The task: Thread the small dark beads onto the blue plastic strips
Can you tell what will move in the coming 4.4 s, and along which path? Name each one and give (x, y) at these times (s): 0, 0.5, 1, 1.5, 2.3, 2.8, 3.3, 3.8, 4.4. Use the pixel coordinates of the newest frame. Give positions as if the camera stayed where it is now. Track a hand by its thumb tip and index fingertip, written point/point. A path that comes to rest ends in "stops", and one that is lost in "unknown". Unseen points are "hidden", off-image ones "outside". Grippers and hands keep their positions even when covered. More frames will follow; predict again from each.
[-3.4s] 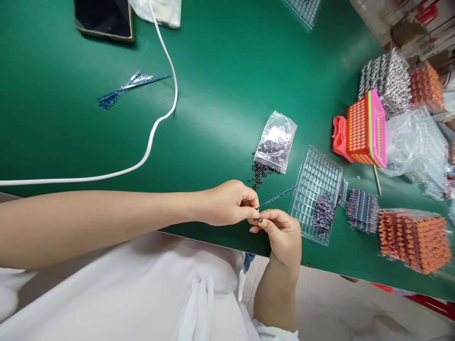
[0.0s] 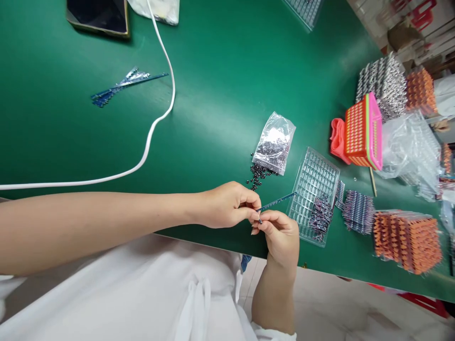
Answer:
thin blue strip: (275, 203) (276, 203) (273, 188) (272, 184) (272, 186) (271, 185) (270, 180) (270, 181) (274, 191)
small blue component piece: (259, 222) (259, 222) (265, 211) stops
left hand: (257, 217)/(251, 222) (255, 217)/(250, 223) (265, 210)/(259, 213) (265, 209)/(258, 212) (262, 215)/(262, 213) (263, 212)/(261, 213) stops
right hand: (258, 222)/(259, 220) (259, 220)/(260, 219) (270, 213)/(266, 210) (265, 214)/(267, 210) (268, 214)/(269, 211) (269, 213)/(268, 211) (271, 212)/(269, 209) (271, 213)/(269, 209) (267, 213)/(267, 210)

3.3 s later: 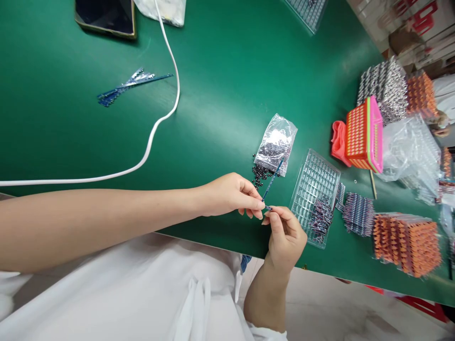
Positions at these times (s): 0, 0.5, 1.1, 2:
thin blue strip: (272, 181) (271, 182) (275, 192) (261, 192)
small blue component piece: (269, 209) (269, 210) (266, 210) (259, 211)
left hand: (267, 207)/(263, 212) (266, 208)/(262, 213) (264, 209)/(261, 210) (260, 201)/(249, 207)
right hand: (272, 213)/(270, 210) (272, 214)/(270, 209) (268, 214)/(268, 211) (261, 216)/(259, 219)

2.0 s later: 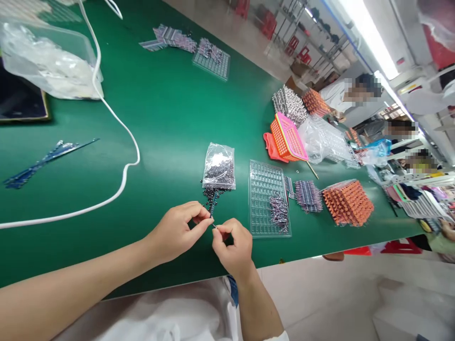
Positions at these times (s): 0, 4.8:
thin blue strip: (211, 209) (81, 163)

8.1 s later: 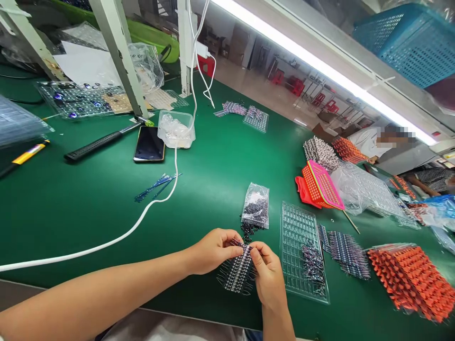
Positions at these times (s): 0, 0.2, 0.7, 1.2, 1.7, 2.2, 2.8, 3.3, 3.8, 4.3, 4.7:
blue strip panel with wire leads: (236, 269) (236, 270) (237, 264) (242, 252) (242, 254) (242, 239) (245, 238) (237, 219) (225, 196) (245, 228) (252, 255)
blue strip panel with wire leads: (242, 272) (243, 273) (243, 268) (248, 255) (247, 256) (247, 241) (252, 240) (257, 240) (229, 247) (222, 232) (222, 232)
left hand: (246, 253)/(243, 253) (245, 252)/(242, 253) (246, 246)/(242, 246) (246, 255)/(242, 251) (245, 257)/(238, 256) (244, 242)/(242, 239) (246, 255)/(247, 254) (242, 234)/(237, 235) (235, 211)/(230, 206) (245, 247)/(241, 243) (247, 278)/(245, 273)
right hand: (252, 250)/(246, 249) (251, 250)/(246, 249) (252, 248)/(247, 242) (252, 247)/(249, 241) (250, 249)/(244, 244) (249, 252)/(247, 249) (250, 251)/(245, 250) (252, 250)/(249, 252) (227, 258)/(227, 251) (252, 261)/(247, 256) (255, 258)/(254, 255)

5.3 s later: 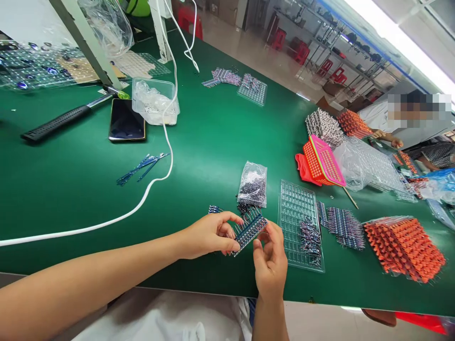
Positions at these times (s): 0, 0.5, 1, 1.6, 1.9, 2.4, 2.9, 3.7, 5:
blue strip panel with wire leads: (249, 230) (244, 241) (243, 248) (225, 250) (224, 243) (219, 240) (219, 243) (218, 241) (220, 238)
left hand: (242, 250)/(243, 227) (244, 235)/(245, 220) (239, 224)/(222, 237) (241, 233)/(240, 230) (238, 219)/(235, 221) stops
right hand: (258, 241)/(261, 223) (254, 247)/(249, 242) (249, 247)/(249, 245) (237, 246)/(235, 244) (265, 235)/(263, 231) (257, 223)/(249, 207) (257, 225)/(250, 202) (264, 236)/(253, 217) (260, 233)/(251, 231)

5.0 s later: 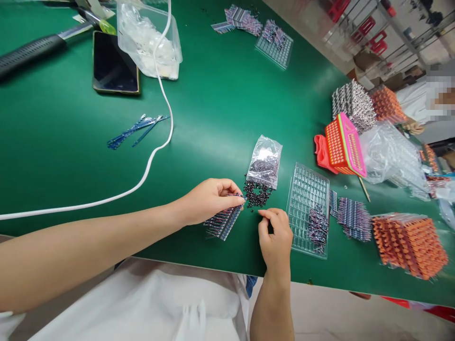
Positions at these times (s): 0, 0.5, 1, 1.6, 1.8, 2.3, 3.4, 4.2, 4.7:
blue strip panel with wire leads: (226, 219) (225, 219) (226, 218) (225, 219) (225, 221) (236, 230) (241, 238) (236, 240) (237, 237)
small dark bead: (257, 211) (257, 211) (257, 211) (250, 212) (250, 212) (261, 226) (264, 218) (257, 220) (257, 225)
left hand: (247, 200)/(241, 202) (247, 199)/(241, 201) (246, 200)/(240, 201) (247, 200)/(241, 201) (247, 203)/(241, 203) (252, 222)/(250, 222) (254, 228)/(251, 227) (255, 221)/(247, 217) (254, 224)/(250, 223)
right hand: (268, 217)/(258, 213) (262, 218)/(255, 213) (261, 218)/(254, 213) (254, 217)/(251, 212) (254, 214)/(251, 212) (264, 224)/(260, 228) (262, 225)/(263, 220) (258, 225)/(259, 221) (259, 227)/(258, 227)

